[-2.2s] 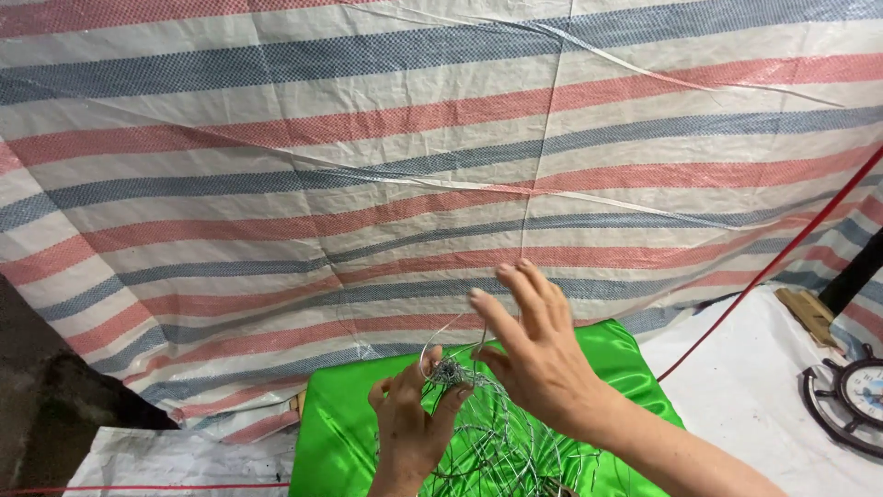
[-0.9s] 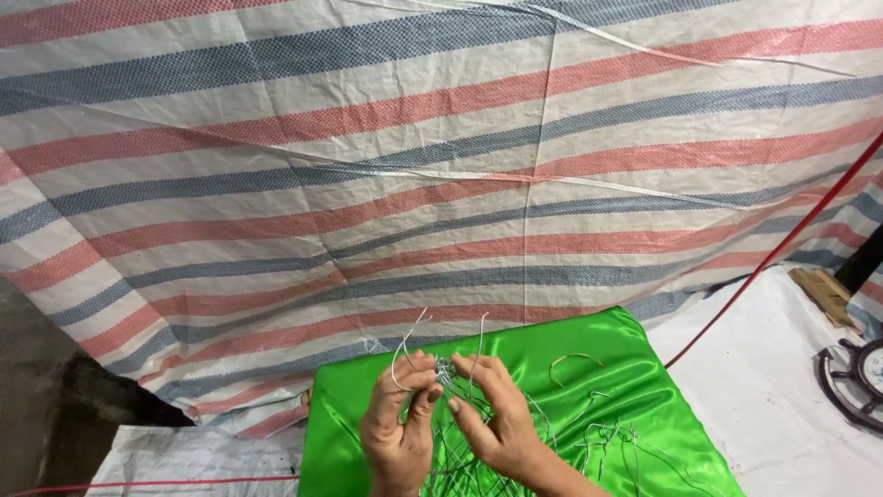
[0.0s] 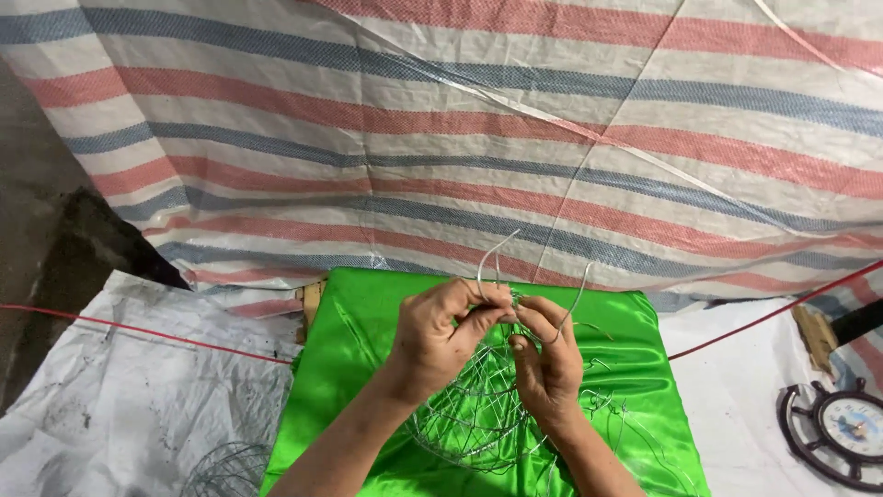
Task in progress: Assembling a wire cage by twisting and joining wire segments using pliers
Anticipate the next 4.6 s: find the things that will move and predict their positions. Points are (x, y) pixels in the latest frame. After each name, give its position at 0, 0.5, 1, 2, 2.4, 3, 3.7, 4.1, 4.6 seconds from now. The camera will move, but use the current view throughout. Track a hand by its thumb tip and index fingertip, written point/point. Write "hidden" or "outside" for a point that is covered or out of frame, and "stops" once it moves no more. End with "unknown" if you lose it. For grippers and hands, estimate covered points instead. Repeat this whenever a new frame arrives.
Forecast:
silver wire cage: (486, 384) (475, 397) (464, 384) (529, 378) (532, 378) (528, 382) (524, 390) (527, 373) (519, 370)
left hand: (508, 315)/(504, 299) (505, 316)/(502, 305) (490, 307)/(502, 302) (511, 293)/(521, 336) (488, 285)/(545, 327) (504, 295)/(514, 337) (516, 290)/(526, 326) (505, 276)/(517, 314) (505, 268)/(522, 301)
right hand: (519, 337)/(521, 313) (523, 330)/(517, 322) (502, 325)/(500, 318) (546, 293)/(536, 259) (544, 302)/(532, 267) (534, 292)/(523, 273) (561, 320)/(539, 305) (603, 297)/(586, 275) (553, 320)/(560, 311)

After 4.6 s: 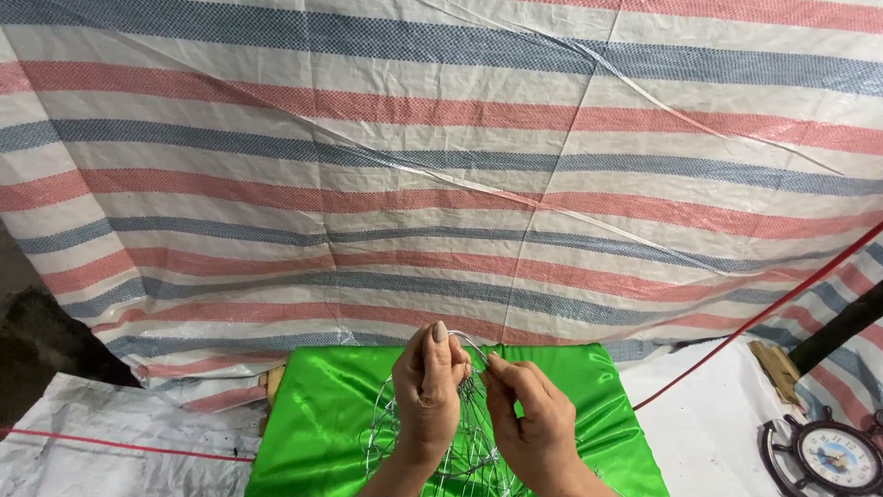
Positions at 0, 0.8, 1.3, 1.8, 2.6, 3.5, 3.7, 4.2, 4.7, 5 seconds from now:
silver wire cage: (458, 431) (458, 444) (461, 438) (466, 431) (462, 435) (480, 434) (484, 438) (487, 433) stops
left hand: (437, 331)/(458, 361) (457, 339)/(471, 350) (501, 400)/(491, 353) (500, 399)/(486, 361) (477, 396)/(483, 364) (492, 377)/(497, 359) (497, 383)/(501, 380) (488, 373)/(474, 343) (487, 367)/(476, 333) (484, 363)/(473, 330)
right hand: (487, 376)/(490, 367) (464, 361)/(453, 321) (469, 343)/(477, 342) (509, 312)/(507, 326) (497, 331)/(489, 332) (512, 335)/(495, 334) (511, 332)/(505, 346) (505, 333)/(495, 338) (525, 370)/(519, 369) (518, 397)/(514, 368)

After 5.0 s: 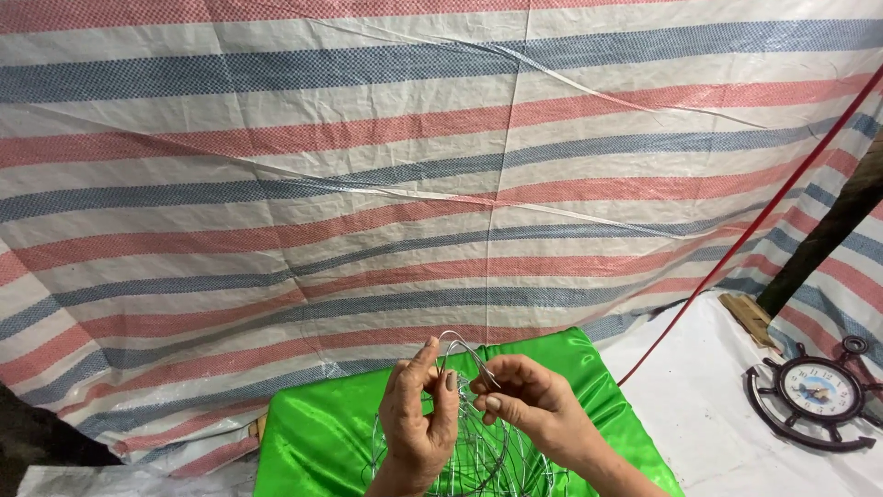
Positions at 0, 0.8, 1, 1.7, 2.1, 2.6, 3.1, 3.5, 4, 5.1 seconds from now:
silver wire cage: (466, 442) (462, 444) (460, 444) (460, 443) (463, 438) (463, 436) (466, 437) (464, 437) (468, 430) (460, 461)
left hand: (450, 375)/(432, 344) (447, 378)/(431, 348) (448, 378)/(432, 348) (449, 376)/(435, 346) (449, 377)/(437, 348) (443, 380)/(431, 354) (445, 383)/(429, 356) (450, 376)/(440, 354) (450, 377)/(440, 354) (491, 419)/(477, 385)
right hand: (491, 401)/(484, 372) (487, 403)/(484, 381) (472, 402)/(479, 383) (485, 404)/(485, 393) (491, 401)/(491, 393) (499, 392)/(490, 383) (487, 396)/(487, 391) (485, 420)/(485, 427) (524, 412)/(515, 392) (473, 355)/(466, 353)

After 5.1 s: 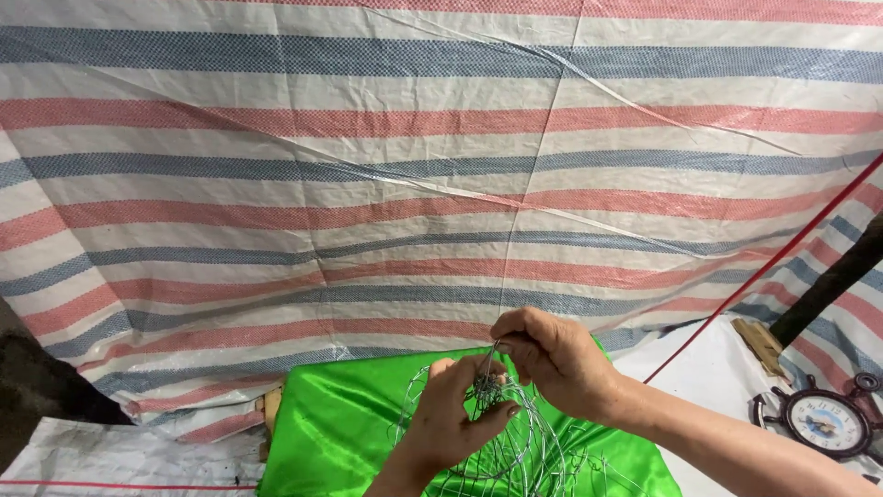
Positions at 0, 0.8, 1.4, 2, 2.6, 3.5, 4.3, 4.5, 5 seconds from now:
silver wire cage: (486, 442) (476, 436) (499, 434) (494, 427) (498, 430) (510, 442) (509, 447) (505, 437) (504, 429)
left hand: (516, 406)/(504, 373) (481, 388)/(498, 373) (476, 367)/(480, 385) (484, 380)/(503, 390) (471, 365)/(490, 382) (497, 352)/(502, 380) (488, 353)/(498, 379) (486, 368)/(498, 363) (482, 376)/(486, 362)
right hand: (507, 342)/(500, 339) (480, 345)/(478, 343) (492, 347)/(503, 354) (492, 348)/(519, 355) (477, 355)/(505, 345) (526, 351)/(523, 346) (508, 355)/(514, 372) (513, 347)/(519, 373) (507, 334)/(488, 361)

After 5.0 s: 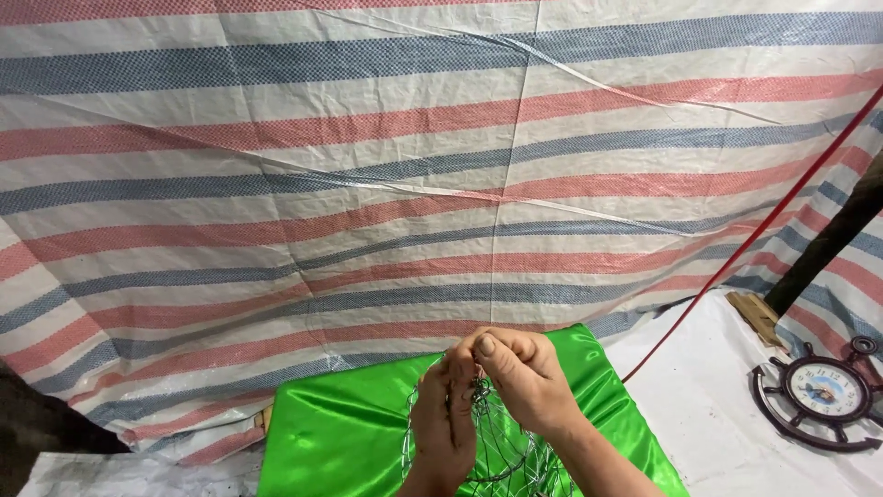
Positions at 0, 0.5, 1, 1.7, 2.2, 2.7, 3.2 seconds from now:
silver wire cage: (483, 442) (482, 444) (486, 442) (490, 462) (493, 493) (495, 481) (507, 460)
left hand: (460, 386)/(465, 371) (456, 393)/(462, 377) (466, 391)/(464, 367) (502, 400)/(463, 342) (493, 405)/(464, 351) (510, 397)/(474, 337) (489, 380)/(477, 340)
right hand: (477, 345)/(460, 374) (445, 314)/(460, 358) (451, 315)/(461, 360) (484, 291)/(479, 328) (420, 326)/(446, 358) (439, 338)/(464, 344) (487, 339)/(481, 331)

